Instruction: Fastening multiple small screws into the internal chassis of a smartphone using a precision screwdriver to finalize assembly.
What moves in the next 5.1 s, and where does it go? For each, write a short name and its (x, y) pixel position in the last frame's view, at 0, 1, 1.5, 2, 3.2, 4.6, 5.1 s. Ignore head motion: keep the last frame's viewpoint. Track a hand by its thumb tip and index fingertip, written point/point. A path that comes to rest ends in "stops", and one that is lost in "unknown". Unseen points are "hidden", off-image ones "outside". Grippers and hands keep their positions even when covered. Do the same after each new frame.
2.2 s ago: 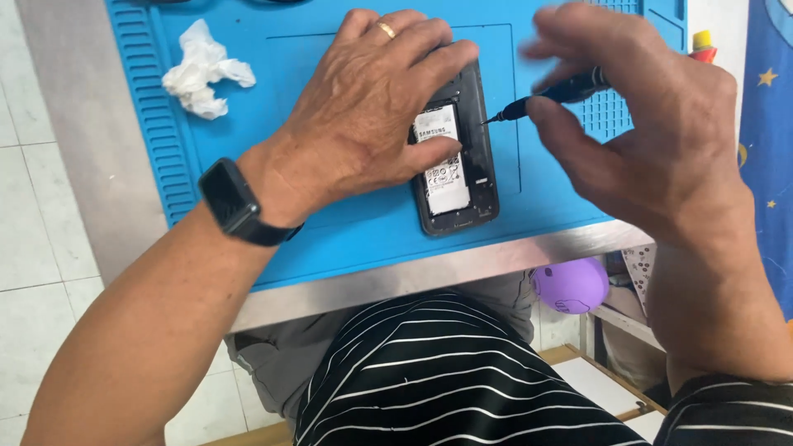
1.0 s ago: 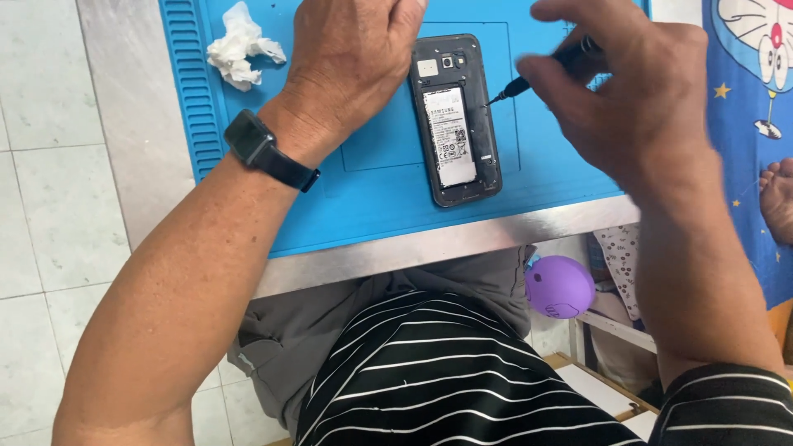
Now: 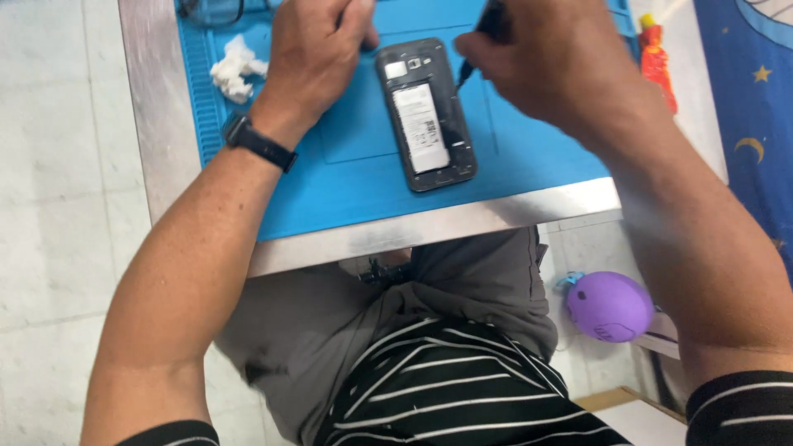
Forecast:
black precision screwdriver: (486, 32) (475, 33) (500, 33) (500, 37) (508, 21) hidden hidden
left hand: outside/(371, 44) (365, 2)/(380, 0) (376, 2)/outside (381, 6)/(392, 2) (417, 22)/outside (422, 108)/(427, 114) (419, 92)/(421, 99)
right hand: (470, 42)/outside (451, 35)/(436, 17) (480, 36)/(468, 13) (499, 41)/(465, 23) (498, 23)/(469, 11) unknown

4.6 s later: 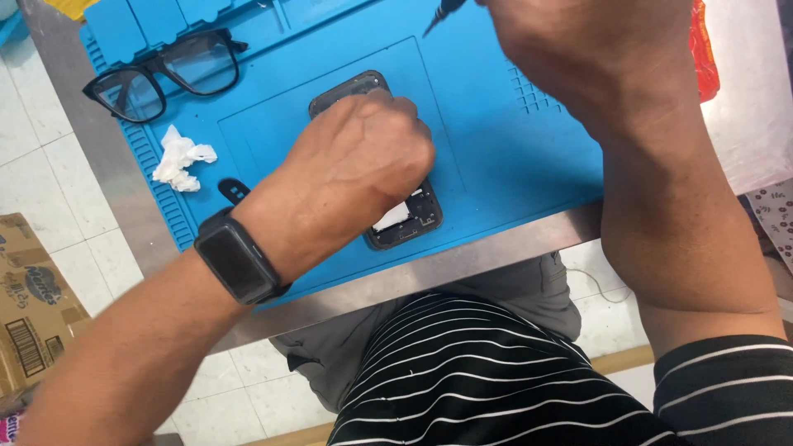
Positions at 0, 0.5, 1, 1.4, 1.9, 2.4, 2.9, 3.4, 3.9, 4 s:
black precision screwdriver: hidden hidden (405, 80) (401, 68) (408, 58) (401, 45) (364, 111) (365, 109) (375, 106) (375, 106)
left hand: (376, 153)/(381, 162) (362, 148)/(366, 156) (296, 194)/(296, 208) (301, 206)/(301, 191) (288, 211)/(305, 223) (303, 186)/(309, 189) (282, 160)/(302, 157) stops

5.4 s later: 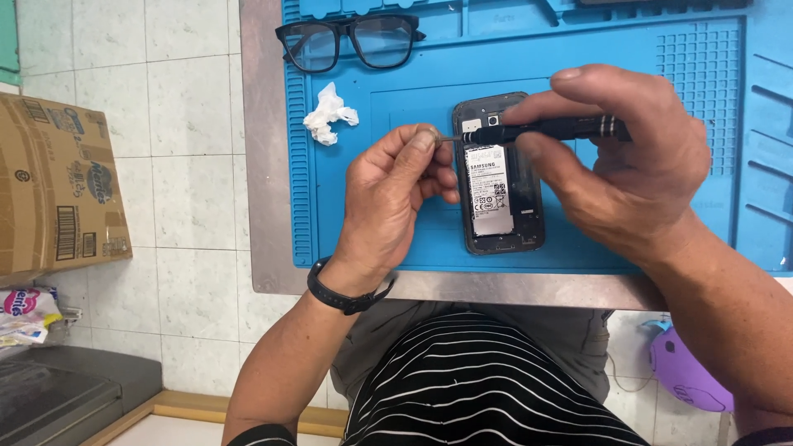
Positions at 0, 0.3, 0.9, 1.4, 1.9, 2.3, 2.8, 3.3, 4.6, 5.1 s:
black precision screwdriver: (545, 130) (547, 119) (555, 105) (531, 70) (494, 75) (488, 77) (489, 77) (488, 78) (483, 83) (478, 82)
left hand: (428, 138)/(445, 142) (426, 134)/(444, 138) (389, 121)/(411, 117) (416, 112)/(407, 117) (410, 112)/(395, 126) stops
right hand: (520, 128)/(573, 84) (535, 106)/(584, 71) (542, 91)/(589, 46) (519, 72)/(511, 9) (484, 79)/(480, 16) (477, 79)/(474, 18) (479, 81)/(472, 23) (478, 81)/(467, 25) (472, 89)/(462, 34) (466, 89)/(455, 32)

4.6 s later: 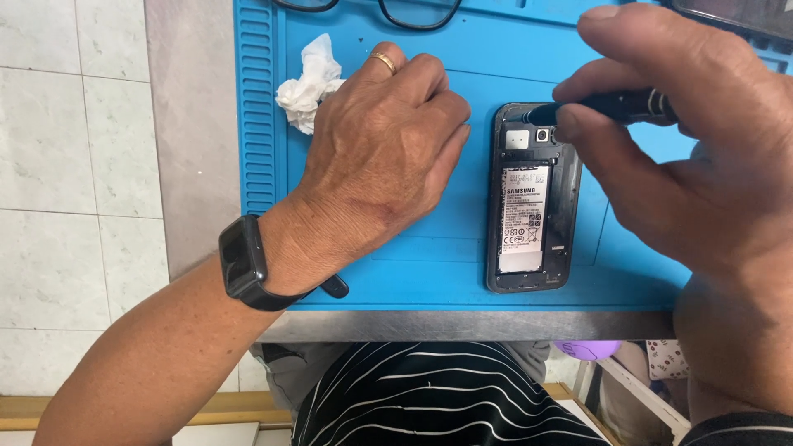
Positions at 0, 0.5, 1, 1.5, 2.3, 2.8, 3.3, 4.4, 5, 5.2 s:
black precision screwdriver: (600, 109) (598, 109) (595, 106) (591, 105) (585, 104) (587, 104) (591, 100) (591, 88) (568, 85) (570, 78)
left hand: (456, 114)/(433, 132) (458, 115)/(435, 130) (458, 114)/(433, 131) (459, 119)/(435, 128) (462, 120)/(438, 126) (461, 118)/(438, 125) (461, 115)/(434, 126) (465, 105)/(443, 121) (466, 115)/(458, 119) (467, 116)/(457, 119)
right hand: (567, 109)/(599, 30) (563, 108)/(592, 26) (556, 109)/(595, 25) (550, 111)/(594, 25) (564, 106)/(578, 28) (550, 102)/(577, 36) (583, 113)/(589, 19) (553, 102)/(594, 70) (561, 89)/(584, 90) (562, 86)/(586, 89)

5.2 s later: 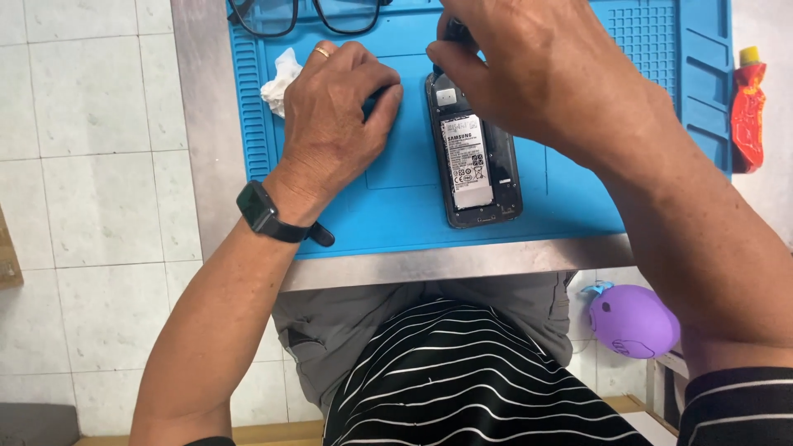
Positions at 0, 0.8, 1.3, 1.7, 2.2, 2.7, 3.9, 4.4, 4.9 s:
black precision screwdriver: (454, 35) (560, 35) (581, 136) (574, 140) (562, 117) (525, 83) (523, 83) (503, 81) (490, 77)
right hand: (452, 42)/(467, 39) (607, 13)/(588, 64) (598, 98)/(598, 63) (591, 100)/(584, 71) (584, 104)/(572, 106) (504, 89)/(519, 68) (500, 89)/(512, 73) (486, 91)/(497, 67) (477, 85)/(487, 62)

